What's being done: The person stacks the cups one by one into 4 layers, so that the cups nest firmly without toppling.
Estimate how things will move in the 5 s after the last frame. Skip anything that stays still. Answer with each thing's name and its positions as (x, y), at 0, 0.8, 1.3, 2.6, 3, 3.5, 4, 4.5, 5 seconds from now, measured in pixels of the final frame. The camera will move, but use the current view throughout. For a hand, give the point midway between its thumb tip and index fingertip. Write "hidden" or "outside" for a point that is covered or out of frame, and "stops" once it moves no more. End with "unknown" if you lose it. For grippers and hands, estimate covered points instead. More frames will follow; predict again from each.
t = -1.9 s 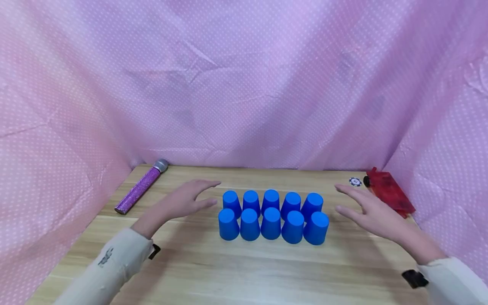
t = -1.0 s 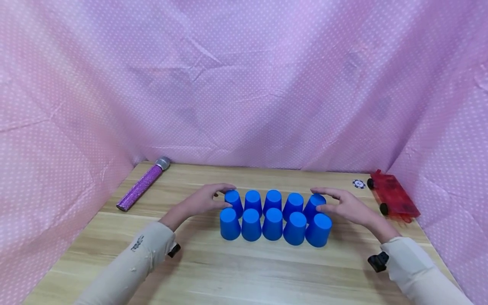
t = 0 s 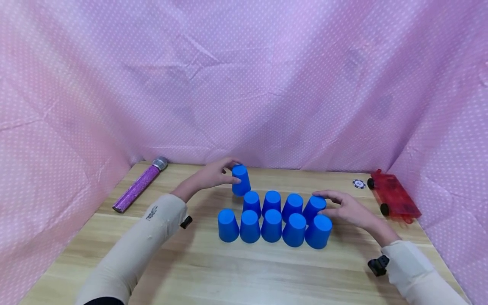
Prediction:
blue plastic cup: (241, 180) (270, 179) stops
blue plastic cup: (314, 208) (315, 207) (315, 208) (315, 208) (315, 207) (315, 207) (314, 208) (315, 204) (309, 189)
left hand: (239, 173) (270, 173) (271, 175) (270, 173) (254, 179) (251, 198) stops
right hand: (316, 203) (316, 204) (316, 204) (316, 204) (316, 204) (316, 204) (316, 204) (317, 199) (310, 182)

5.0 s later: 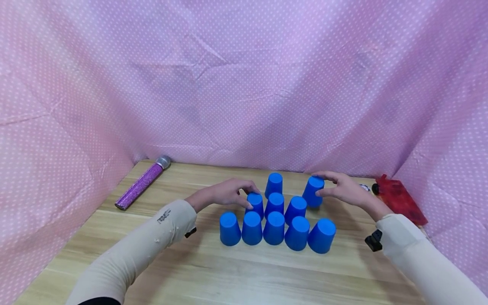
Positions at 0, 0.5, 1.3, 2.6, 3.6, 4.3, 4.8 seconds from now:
blue plastic cup: (313, 191) (297, 186) stops
blue plastic cup: (255, 204) (255, 204) (255, 204) (255, 204) (256, 204) (255, 203) (250, 192)
left hand: (255, 202) (255, 202) (255, 202) (255, 202) (255, 203) (254, 203) (248, 183)
right hand: (315, 184) (297, 181) (294, 183) (310, 190) (298, 205) stops

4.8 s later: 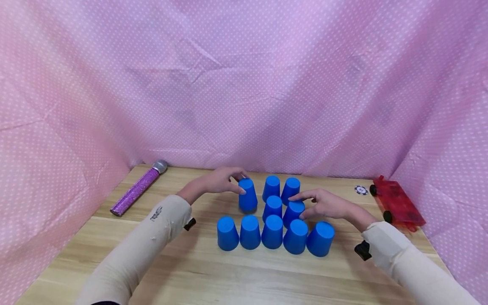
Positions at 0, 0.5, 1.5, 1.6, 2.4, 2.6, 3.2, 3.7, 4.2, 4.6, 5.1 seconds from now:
blue plastic cup: (247, 196) (250, 191) (253, 188) (254, 188) (257, 188) (258, 188) (261, 185) stops
left hand: (246, 187) (249, 182) (250, 181) (251, 181) (254, 183) (254, 183) (255, 175) (269, 195) (275, 205) stops

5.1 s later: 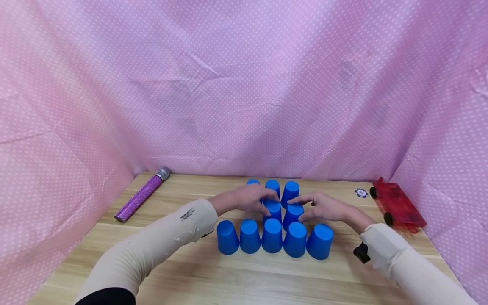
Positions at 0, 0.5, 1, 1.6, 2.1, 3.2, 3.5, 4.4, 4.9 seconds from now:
blue plastic cup: (294, 215) (293, 215) (293, 215) (306, 210) (313, 201) stops
right hand: (293, 212) (293, 212) (293, 212) (308, 202) (315, 193) (311, 193) (310, 193) (312, 191) (324, 196)

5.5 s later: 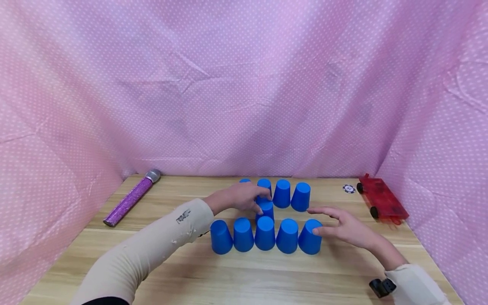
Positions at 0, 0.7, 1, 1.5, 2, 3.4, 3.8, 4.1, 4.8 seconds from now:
blue plastic cup: (265, 209) (265, 209) (265, 209) (265, 209) (265, 209) (260, 183) (253, 171) (249, 168) (254, 171)
left hand: (266, 209) (266, 208) (266, 208) (266, 208) (266, 208) (258, 175) (250, 163) (248, 158) (254, 162)

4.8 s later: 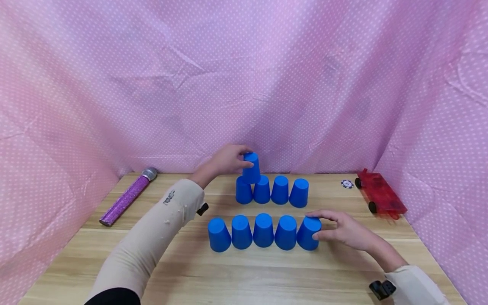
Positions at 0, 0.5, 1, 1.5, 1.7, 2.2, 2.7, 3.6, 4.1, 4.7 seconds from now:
left hand: (251, 159) (251, 160) (251, 160) (251, 160) (252, 159) (239, 149) (216, 195) (216, 224) stops

